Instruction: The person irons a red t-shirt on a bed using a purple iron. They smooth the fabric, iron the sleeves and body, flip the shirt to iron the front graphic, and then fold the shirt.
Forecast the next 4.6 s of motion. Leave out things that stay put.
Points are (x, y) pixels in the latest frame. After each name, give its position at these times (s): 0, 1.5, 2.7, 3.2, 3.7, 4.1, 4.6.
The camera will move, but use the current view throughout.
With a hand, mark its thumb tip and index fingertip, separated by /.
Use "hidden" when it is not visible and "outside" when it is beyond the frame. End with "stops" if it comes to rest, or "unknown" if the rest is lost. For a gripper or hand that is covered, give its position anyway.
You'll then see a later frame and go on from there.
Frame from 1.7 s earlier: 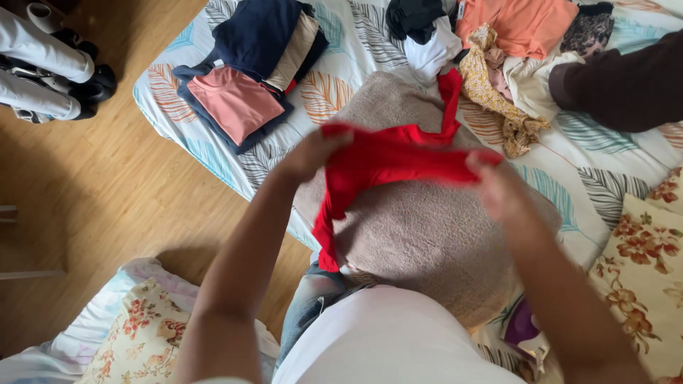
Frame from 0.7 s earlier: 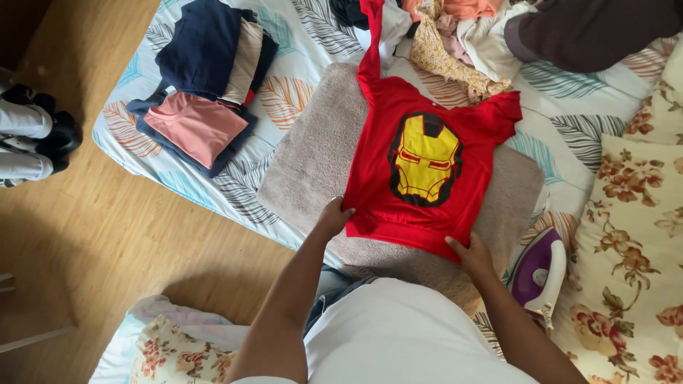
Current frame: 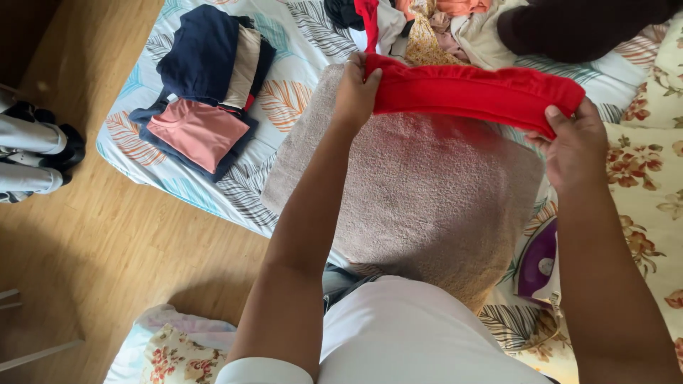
red Iron Man shirt: (470, 94) (435, 156) (439, 159) stops
purple and white iron: (542, 263) (553, 264) (363, 204) (376, 219) (402, 230) (452, 258) (443, 251)
left hand: (377, 70)/(373, 59) (353, 213)/(358, 179) (364, 219)/(358, 202) (364, 219)/(359, 211) (364, 201)/(357, 197) (360, 197)/(358, 197) (367, 214)/(358, 191)
right hand: (551, 105)/(561, 92) (540, 267)/(577, 266) (383, 226)/(390, 216) (396, 248)/(410, 242) (415, 260)/(431, 257) (458, 279)/(475, 285) (450, 275)/(463, 281)

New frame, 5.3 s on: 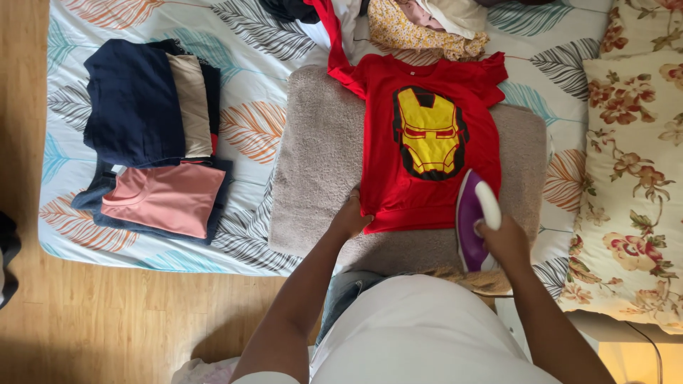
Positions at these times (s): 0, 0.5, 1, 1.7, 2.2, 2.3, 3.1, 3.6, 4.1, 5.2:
red Iron Man shirt: (430, 142) (420, 140) (408, 132) (405, 136) (408, 136) (409, 131) (418, 169) outside (394, 128) (428, 59)
purple and white iron: (477, 217) (462, 212) (471, 166) (538, 228) (546, 222) stops
left hand: (374, 214)/(359, 187) (363, 214)/(350, 189) (350, 211)/(339, 197) (337, 205)/(329, 190) (368, 200)/(340, 194) (387, 205)/(354, 198) (419, 256)/(424, 233) (286, 16)/outside (300, 172)/(286, 152) (326, 65)/(322, 54)
right hand: (478, 227)/(488, 228) (463, 216)/(470, 221) (470, 167)/(482, 164) (536, 230)/(544, 237) (441, 198)/(449, 175) (429, 195)/(432, 189) (480, 122)/(445, 125) (670, 25)/outside (499, 191)/(504, 195) (591, 119)/(598, 116)

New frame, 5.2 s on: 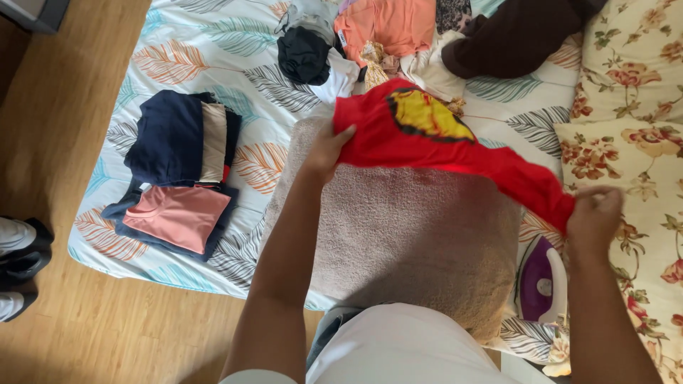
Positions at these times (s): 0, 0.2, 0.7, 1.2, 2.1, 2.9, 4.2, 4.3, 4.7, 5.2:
red Iron Man shirt: (438, 130) (421, 179) (419, 190) (412, 189) (411, 191) stops
purple and white iron: (542, 282) (542, 282) (542, 282) (546, 282) (450, 244) (433, 249) (465, 209) (480, 221) (540, 283) (564, 280)
left hand: (352, 127)/(350, 118) (328, 203)/(323, 201) (323, 221)/(314, 212) (317, 222)/(315, 219) (325, 223)/(317, 221) (316, 223)/(313, 222) (316, 230)/(313, 226) (317, 230)/(312, 225) (314, 230)/(310, 224) (334, 239)/(334, 237)
right hand: (586, 193)/(593, 191) (515, 256)/(517, 262) (493, 339)/(499, 339) (553, 283)/(580, 277) (471, 264)/(475, 238) (465, 260)/(470, 245) (485, 205)/(500, 198) (499, 220)/(512, 213) (544, 291)/(556, 289) (466, 247)/(489, 236)

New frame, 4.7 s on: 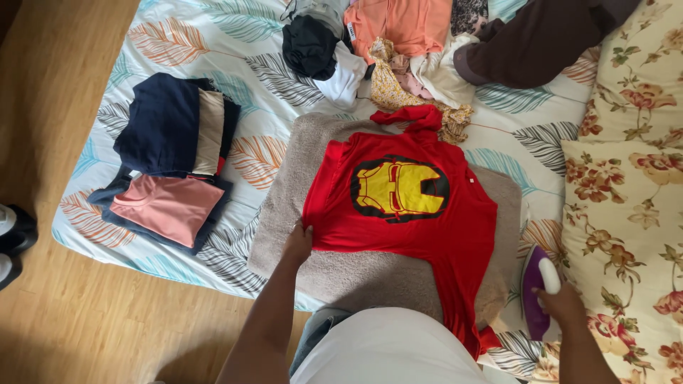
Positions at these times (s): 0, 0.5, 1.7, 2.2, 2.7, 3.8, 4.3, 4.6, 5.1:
red Iron Man shirt: (406, 195) (402, 191) (409, 248) (417, 249) (484, 38) (424, 212) (473, 146) (427, 212) (426, 217)
purple and white iron: (540, 290) (553, 282) stops
left hand: (308, 229)/(303, 222) (328, 238)/(328, 236) (340, 242)/(334, 234) (299, 206)/(312, 201) (291, 21)/(288, 5) (324, 224)/(322, 215) (339, 114)/(337, 108) (326, 198)/(324, 191) (324, 209)/(317, 202)
right hand: (536, 293)/(547, 291) (461, 249)/(484, 238) (468, 238)/(468, 232) (532, 248)/(517, 247) (635, 117)/(639, 100) (502, 282)/(509, 287) (600, 196)/(610, 190) (512, 255)/(514, 265) (513, 271)/(515, 262)

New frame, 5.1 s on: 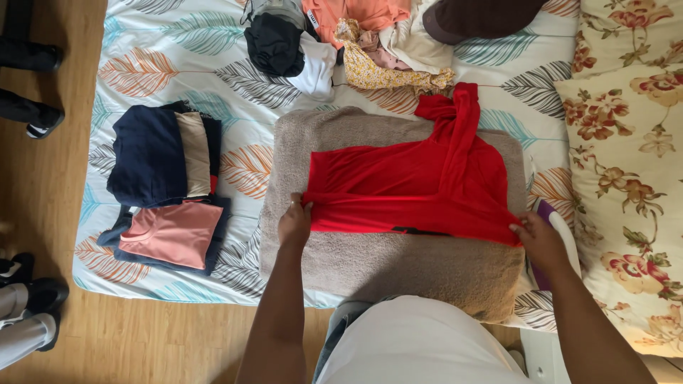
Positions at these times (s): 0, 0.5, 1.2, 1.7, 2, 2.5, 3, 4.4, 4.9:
red Iron Man shirt: (414, 192) (417, 195) (413, 170) (403, 181) (407, 178) (412, 190) (417, 194) (418, 198) (417, 188)
left hand: (308, 204)/(301, 199) (313, 216)/(304, 206) (445, 197)/(465, 181) (442, 184)/(437, 181) (458, 188)/(458, 190) (343, 150)/(336, 150) (410, 178)/(408, 153) (369, 172)/(354, 163) (342, 155)/(339, 154)
right hand: (515, 230)/(517, 221) (512, 239)/(518, 226) (474, 218)/(481, 194) (467, 221)/(470, 196) (466, 222)/(469, 198) (469, 221)/(472, 196) (470, 227)/(475, 203) (449, 212)/(455, 209) (455, 211)/(456, 208)

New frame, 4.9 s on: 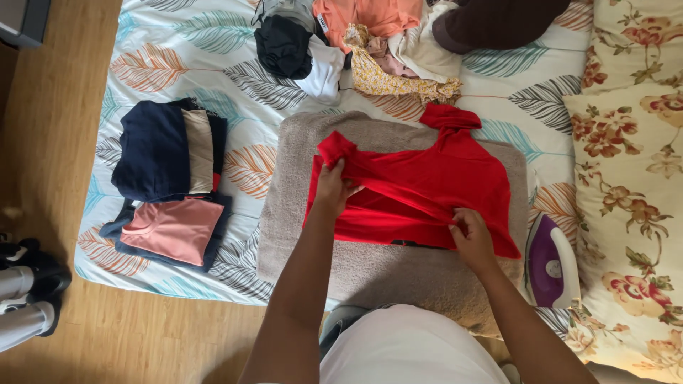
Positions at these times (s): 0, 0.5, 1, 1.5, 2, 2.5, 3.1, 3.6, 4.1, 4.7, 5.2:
red Iron Man shirt: (416, 197) (421, 196) (423, 196) (424, 195) (422, 196) (428, 198) (426, 196) (428, 196) (425, 199) (426, 193) (434, 194)
left hand: (342, 159)/(340, 157) (331, 180)/(313, 177) (329, 174)/(323, 169) (343, 163)/(336, 151) (324, 181)/(318, 171) (329, 185)/(318, 176) (334, 174)/(330, 162) (330, 180)/(328, 166) (329, 173)/(325, 166) (321, 192)/(317, 186) (334, 220)/(335, 204)
right hand: (452, 224)/(453, 221) (456, 234)/(459, 224) (497, 228)/(500, 227) (477, 223)/(490, 227) (453, 231)/(457, 229) (467, 227)/(480, 215) (487, 217)/(493, 210) (496, 213)/(509, 207) (443, 218)/(446, 216) (450, 245)/(450, 241) (453, 237)/(458, 230)

